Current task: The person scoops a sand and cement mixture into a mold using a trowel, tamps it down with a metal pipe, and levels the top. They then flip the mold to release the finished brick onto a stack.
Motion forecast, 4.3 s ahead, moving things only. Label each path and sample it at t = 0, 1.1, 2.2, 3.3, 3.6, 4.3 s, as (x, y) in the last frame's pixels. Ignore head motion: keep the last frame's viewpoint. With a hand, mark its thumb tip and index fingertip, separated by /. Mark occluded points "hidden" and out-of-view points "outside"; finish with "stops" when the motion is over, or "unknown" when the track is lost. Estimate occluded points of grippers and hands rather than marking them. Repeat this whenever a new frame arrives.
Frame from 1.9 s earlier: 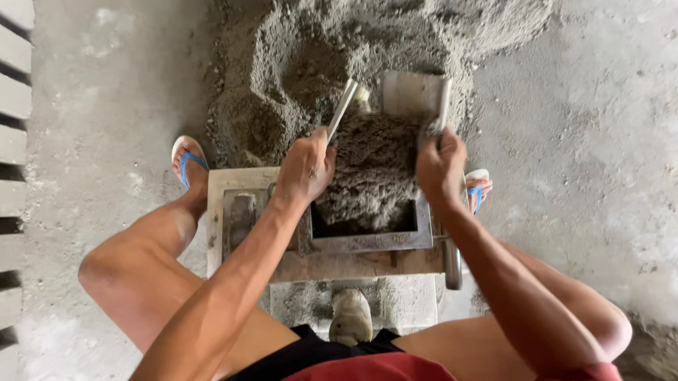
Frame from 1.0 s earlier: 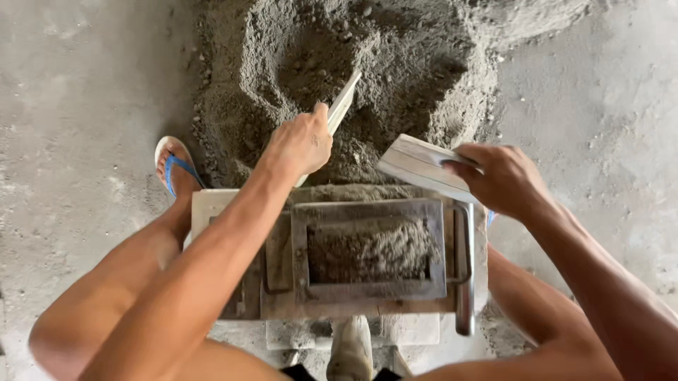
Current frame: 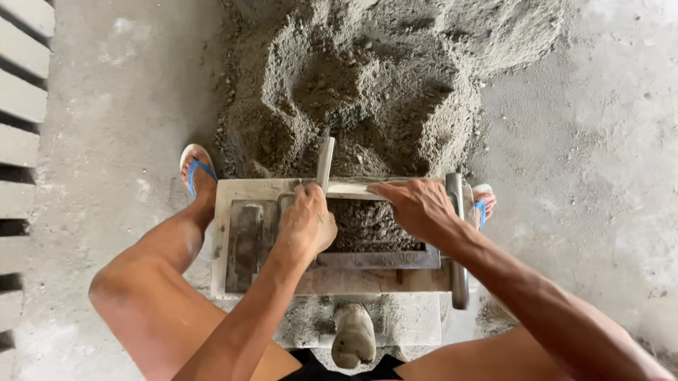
light metal scraper plate: (324, 169) (383, 164) (319, 154) (346, 170) (266, 218) (356, 133)
gray metal scraper plate: (358, 190) (382, 233) (359, 201) (452, 211) (477, 232) (407, 134)
left hand: (326, 217)/(315, 202) (347, 179)/(372, 169) (314, 184)/(309, 167) (316, 222)/(340, 199) (272, 232)/(268, 233) (328, 123)/(325, 125)
right hand: (397, 197)/(377, 196) (423, 232)/(413, 230) (397, 200)/(376, 195) (489, 234)/(474, 248) (476, 247)/(475, 260) (432, 136)/(437, 125)

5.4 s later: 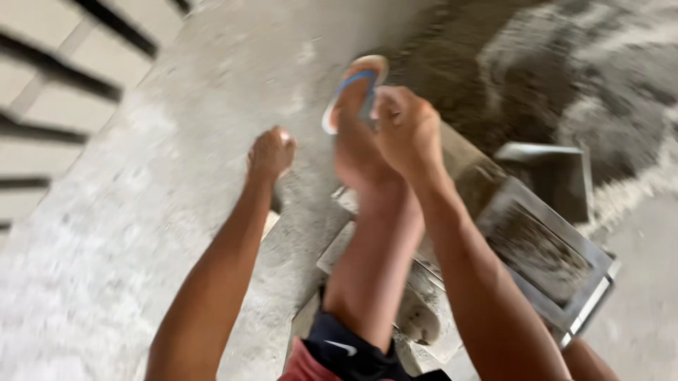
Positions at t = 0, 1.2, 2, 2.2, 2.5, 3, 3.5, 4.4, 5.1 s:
steel pipe: (591, 302) (591, 302) outside outside (622, 361) (619, 352) (604, 368) (609, 337) (555, 342)
wooden press block with handle: (269, 212) (511, 230) (496, 240) (502, 237) (523, 238) (514, 237) (503, 248) (497, 239) (495, 240)
left hand: (293, 145)/(285, 144) (677, 311)/(638, 254) (607, 327)/(620, 290) (605, 309)/(619, 292) (555, 297)/(596, 238) (518, 280)/(563, 232) (516, 276)/(562, 231) (515, 282)/(557, 234) (536, 287)/(563, 230)
right hand: (380, 108)/(375, 104) (666, 363)/(662, 329) (641, 379)/outside outside (666, 345)/(619, 353) (656, 335)/(613, 355) (658, 337)/(613, 351) (672, 342)/(625, 352) (617, 338)/(584, 350)

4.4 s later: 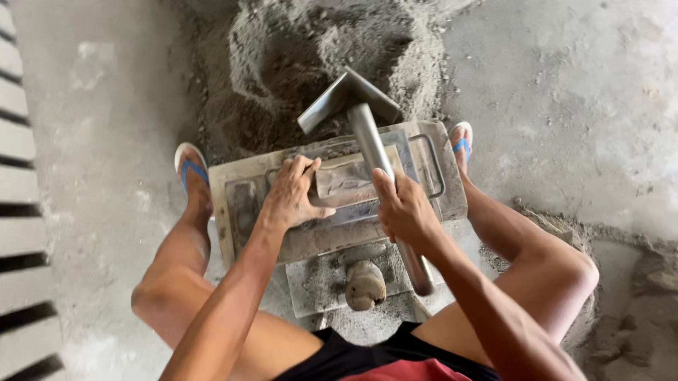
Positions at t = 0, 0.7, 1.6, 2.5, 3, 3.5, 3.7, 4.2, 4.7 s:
steel pipe: (389, 198) (391, 226) (429, 177) stops
wooden press block with handle: (350, 180) (350, 181) (341, 157) (232, 316) stops
flat rectangular metal trowel blade: hidden hidden hidden hidden hidden hidden hidden (590, 282) (523, 309)
left hand: (332, 220)/(320, 166) (340, 211)/(323, 159) (339, 186)/(332, 155) (185, 286)/(163, 283) (367, 183)/(366, 155) (395, 192)/(379, 162) (511, 170)/(505, 137) (620, 289)/(602, 277) (641, 279)/(620, 265)
right hand: (380, 181)/(383, 207) (386, 197)/(387, 222) (368, 181)/(346, 147) (142, 295)/(118, 291) (390, 181)/(396, 157) (403, 170)/(418, 145) (585, 194)/(601, 180) (570, 310)/(569, 308) (511, 293)/(503, 296)

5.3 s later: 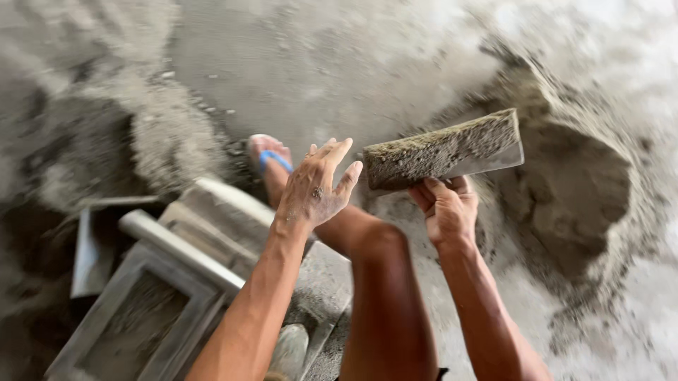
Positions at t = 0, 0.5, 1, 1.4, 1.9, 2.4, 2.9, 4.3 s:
flat rectangular metal trowel blade: (445, 151) (155, 311) (57, 273) (84, 379) (108, 324) (88, 297) (62, 364) outside
left hand: (357, 172)/(348, 151) outside/(40, 365) outside outside outside/(29, 378) outside outside outside
right hand: (425, 182)/(437, 176) (168, 343)/(173, 314) (116, 276)/(122, 256) (98, 375)/(98, 327) (132, 309)/(111, 266) (123, 279)/(134, 265) (87, 371)/(102, 351) outside

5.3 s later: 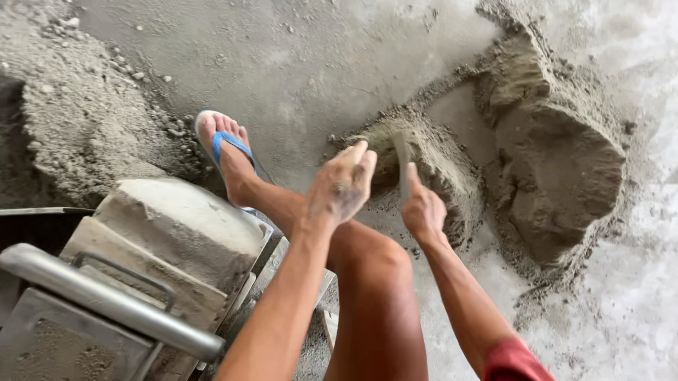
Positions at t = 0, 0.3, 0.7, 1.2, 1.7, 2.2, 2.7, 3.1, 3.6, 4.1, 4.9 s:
steel pipe: (111, 302) (111, 302) (111, 302) (111, 302) (111, 302) (111, 302) (111, 302) (111, 302) (111, 302) outside outside
flat rectangular metal trowel blade: (403, 164) (394, 226) hidden hidden hidden hidden hidden hidden hidden hidden hidden
dark metal press lid with handle: outside outside outside outside outside (101, 357) (91, 366) (93, 361) (93, 359) (81, 366) (84, 369)
left hand: (377, 158)/(369, 150) (280, 197)/(296, 182) outside outside outside outside outside outside outside outside outside
right hand: (414, 203)/(412, 168) (376, 163)/(375, 166) outside outside (117, 322)/(142, 286) (154, 308)/(175, 285) (139, 312)/(155, 287) (144, 309)/(155, 284) (169, 291)/(171, 271) outside outside

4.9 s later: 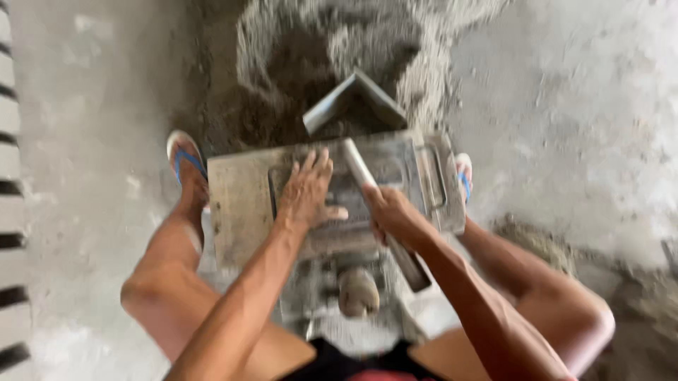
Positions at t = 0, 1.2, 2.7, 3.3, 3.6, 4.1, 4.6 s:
steel brick mold with handles: (355, 185) (355, 185) (360, 189) (363, 193) (363, 178) (372, 253) (377, 298)
steel pipe: (386, 214) (388, 187) (448, 184) stops
dark metal press lid with handle: (355, 185) (352, 185) (358, 193) (362, 194) (363, 185) (372, 258) (380, 318)
left hand: (347, 221)/(333, 168) (345, 222)/(327, 171) (278, 168)/(278, 175) (283, 171)/(284, 181) (283, 170)/(285, 181) (315, 192)/(307, 200) (299, 277)/(306, 286)
right hand: (372, 186)/(373, 216) (374, 192)/(379, 206) (463, 188)/(461, 202) (433, 166)/(431, 162) (425, 127)/(422, 125) (461, 256)/(456, 252) (442, 257)/(436, 272)

